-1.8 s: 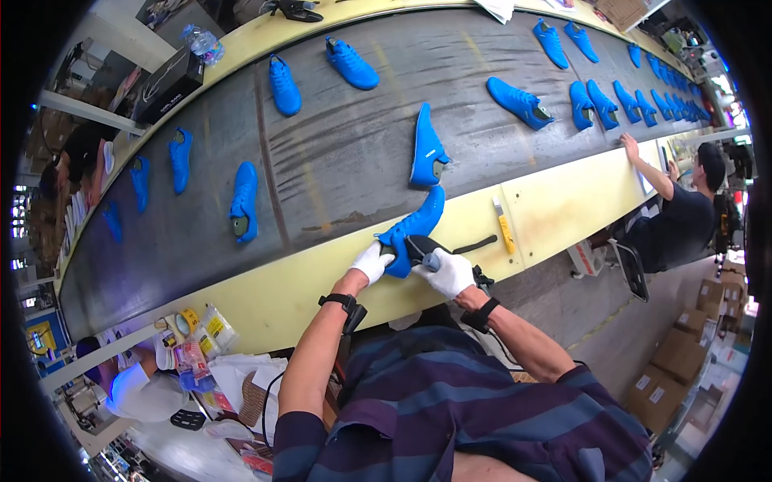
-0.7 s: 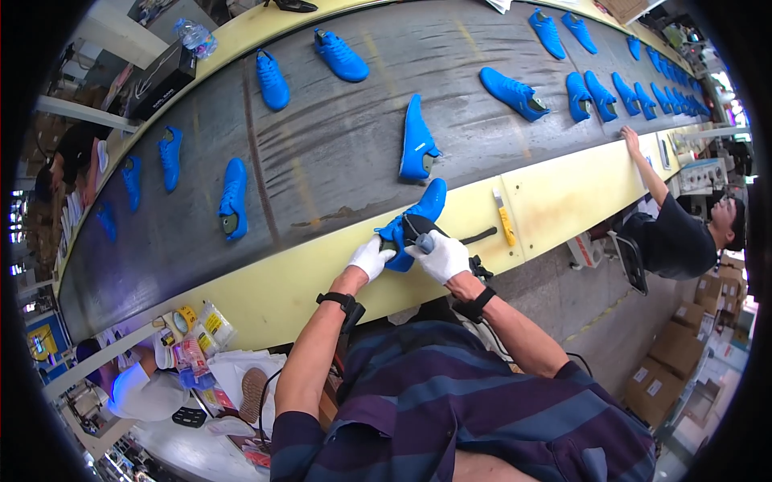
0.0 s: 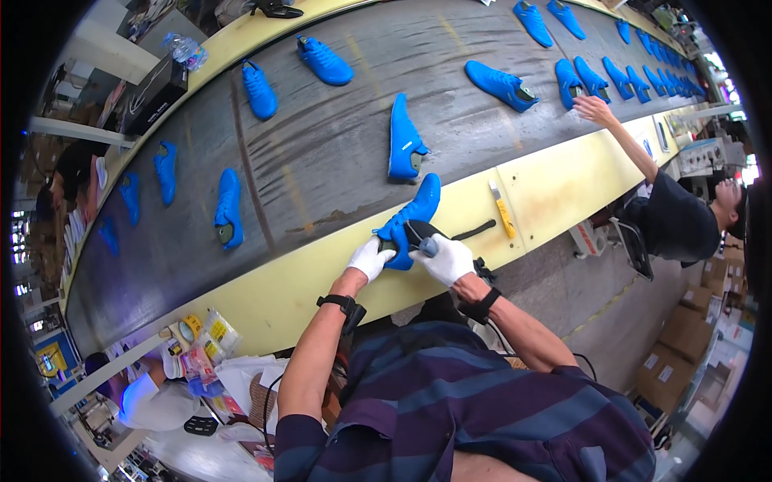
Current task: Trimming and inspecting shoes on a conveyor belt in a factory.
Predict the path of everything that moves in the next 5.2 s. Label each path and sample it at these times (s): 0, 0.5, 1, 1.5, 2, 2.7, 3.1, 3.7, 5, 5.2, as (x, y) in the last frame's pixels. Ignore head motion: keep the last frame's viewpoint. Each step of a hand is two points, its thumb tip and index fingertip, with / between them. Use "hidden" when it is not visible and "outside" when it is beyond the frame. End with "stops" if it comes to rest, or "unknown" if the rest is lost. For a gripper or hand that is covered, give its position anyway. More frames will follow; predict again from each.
blue sneaker: (409, 219) (407, 219) (403, 224) (410, 218) (413, 217) (414, 220) (413, 221) (404, 221) (440, 220) (439, 219)
black corded handheld iron: (432, 241) (430, 240) (449, 257) (425, 236) (426, 233) (438, 241) (451, 252) (433, 247) (473, 200) (474, 199)
left hand: (392, 251)/(383, 240) (390, 253)/(384, 241) (390, 252)/(386, 241) (394, 254)/(384, 243) (397, 255)/(387, 244) (402, 257)/(390, 244) (398, 258)/(388, 245) (391, 254)/(389, 247) (432, 264)/(415, 241) (432, 263)/(413, 239)
right hand: (412, 254)/(427, 249) (412, 256)/(430, 249) (432, 271)/(448, 267) (407, 250)/(421, 244) (408, 244)/(418, 234) (423, 254)/(438, 251) (435, 263)/(450, 259) (416, 263)/(432, 257) (455, 203)/(467, 206) (454, 203)/(466, 205)

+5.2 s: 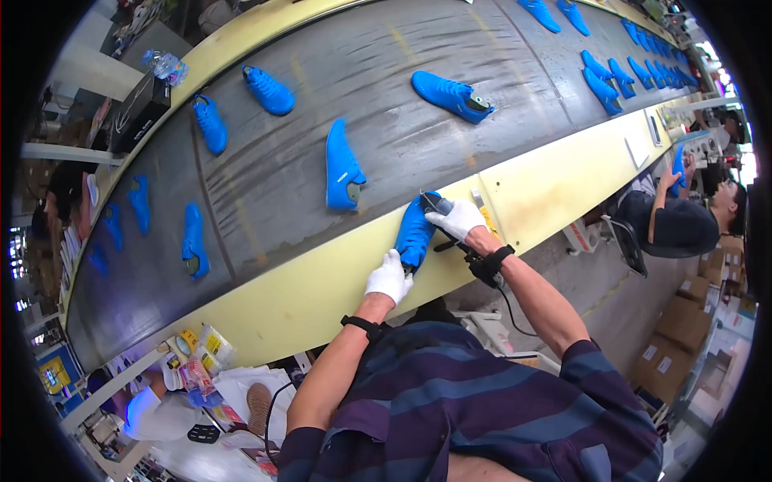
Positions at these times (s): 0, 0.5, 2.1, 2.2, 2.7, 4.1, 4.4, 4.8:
blue sneaker: (415, 231) (417, 231) (421, 227) (423, 227) (428, 228) (493, 237) (499, 241) (482, 243)
black corded handheld iron: (446, 212) (454, 219) (480, 249) (511, 224) (573, 190) stops
left hand: (409, 275)/(391, 252) (404, 272)/(386, 248) (403, 266)/(392, 246) (404, 266)/(393, 248) (404, 267)/(394, 253) (415, 231)/(451, 229) (416, 223)/(447, 213) (401, 229)/(471, 230)
right hand: (427, 216)/(441, 216) (432, 222)/(445, 221) (462, 254)/(468, 249) (490, 232)/(493, 228) (469, 216)/(474, 212) (490, 233)/(467, 221) (495, 240)/(475, 222) (500, 247)/(486, 229)

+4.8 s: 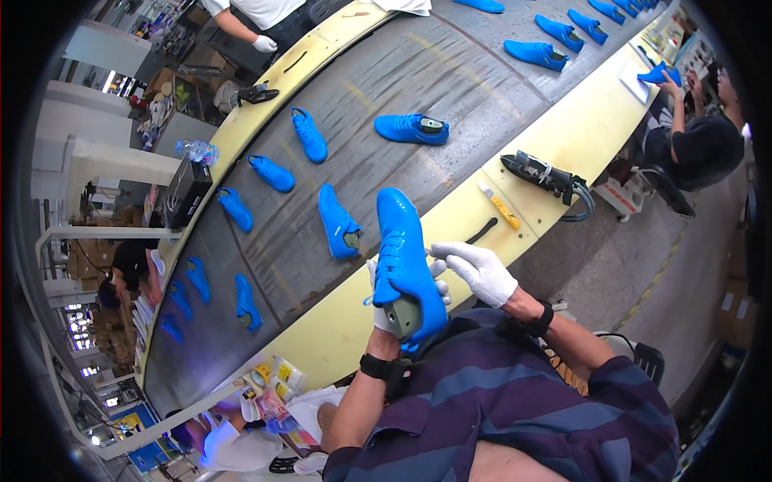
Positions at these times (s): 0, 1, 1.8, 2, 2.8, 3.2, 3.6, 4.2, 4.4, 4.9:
blue sneaker: (404, 268) (425, 261) (439, 247) (432, 252) (272, 256) stops
blue sneaker: (338, 223) (338, 223) (338, 223) (338, 223) (338, 223) (325, 218) (323, 234) (412, 243) (424, 251) (443, 249)
black corded handheld iron: (539, 174) (539, 174) (454, 230) (477, 205) (536, 185) (525, 182) stops
left hand: (364, 265)/(424, 251) (406, 249)/(433, 246) (415, 236)/(443, 227) (412, 241)/(436, 237) (293, 290)/(309, 275) (355, 242)/(317, 234) (348, 244)/(334, 244) (390, 275)/(429, 257) (403, 273)/(439, 258) (436, 266)/(441, 264)
right hand: (450, 260)/(437, 247) (493, 179)/(499, 169) (451, 254)/(463, 236) (466, 215)/(482, 207) (521, 169)/(527, 163) (520, 167)/(524, 160) (520, 168)/(524, 160) (512, 164)/(519, 156) (512, 166)/(519, 156) (509, 191)/(519, 185)

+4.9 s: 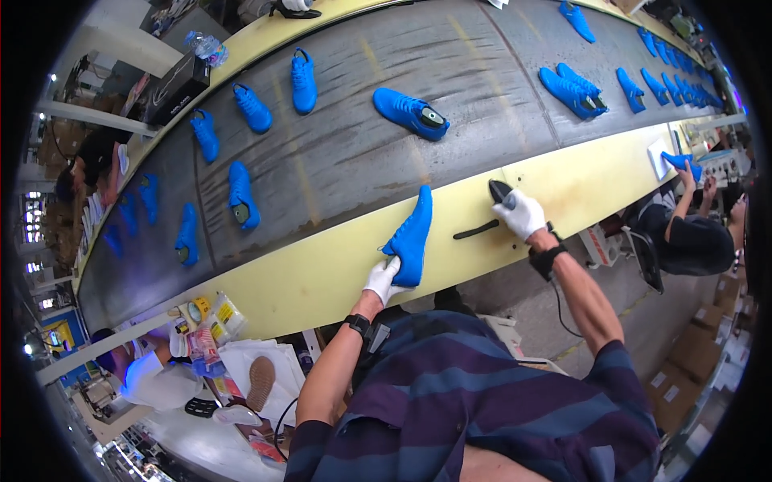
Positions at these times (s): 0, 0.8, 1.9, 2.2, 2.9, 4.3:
blue sneaker: (410, 240) (430, 225) (431, 221) (433, 224) (429, 225) (481, 212)
black corded handheld iron: (508, 202) (453, 251) (444, 250) (459, 256) (463, 244) (554, 200)
left hand: (399, 253)/(403, 252) (424, 258)/(415, 251) (416, 259)/(415, 255) (419, 259)/(418, 254) (419, 259)/(418, 258) (479, 260)/(453, 226)
right hand: (494, 207)/(505, 204) (436, 262)/(453, 260) (428, 263)/(444, 259) (441, 268)/(457, 265) (444, 255)/(461, 253) (548, 188)/(557, 189)

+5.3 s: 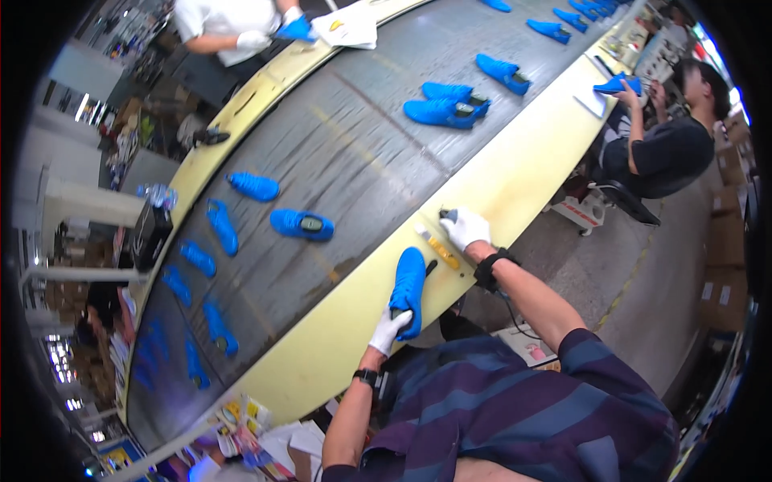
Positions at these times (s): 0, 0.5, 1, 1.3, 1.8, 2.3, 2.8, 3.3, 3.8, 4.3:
blue sneaker: (408, 290) (404, 285) (405, 283) (389, 301) (391, 280) (408, 276) (408, 285) (356, 298) (313, 324) (250, 290)
black corded handheld iron: (458, 227) (489, 244) (489, 244) (467, 225) (434, 270) (417, 280) (412, 288) (466, 226) (470, 224) (480, 222)
left hand: (409, 312)/(401, 299) (382, 292)/(404, 292) (383, 283)/(415, 281) (364, 292)/(396, 291) (368, 278)/(395, 273) (384, 269)/(413, 269) (385, 272)/(413, 272) (329, 298)/(359, 295) (294, 333)/(315, 320) (262, 319)/(283, 302)
right hand: (443, 221)/(454, 216) (429, 238)/(434, 225) (417, 275)/(412, 268) (455, 221)/(465, 212) (433, 278)/(445, 263) (414, 277)/(428, 263) (417, 292)/(431, 276) (457, 225)/(471, 214) (467, 212)/(480, 205) (483, 212)/(491, 204)

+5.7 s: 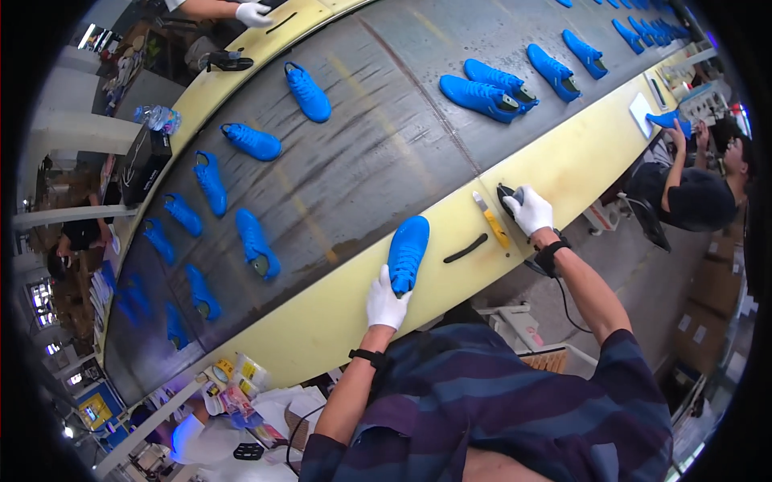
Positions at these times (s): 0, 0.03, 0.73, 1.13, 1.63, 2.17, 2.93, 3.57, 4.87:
blue sneaker: (408, 253) (411, 254) (423, 258) (419, 255) (416, 255) (418, 256) (447, 243) (455, 232) (462, 234)
black corded handheld iron: (515, 206) (517, 207) (451, 236) (526, 215) (435, 266) (485, 266) (562, 191) stops
left hand: (410, 295)/(383, 268) (411, 294)/(385, 267) (420, 293)/(396, 267) (425, 287)/(411, 270) (414, 288)/(409, 282) (418, 288)/(409, 280) (453, 289)/(440, 267) (446, 279)/(431, 266) (450, 274)/(437, 262)
right hand: (508, 198)/(519, 197) (509, 199)/(520, 198) (438, 244)/(450, 229) (510, 222)/(526, 215) (417, 282)/(434, 273) (474, 281)/(485, 268) (456, 282)/(454, 267) (436, 274)/(436, 270) (454, 263)/(455, 255)

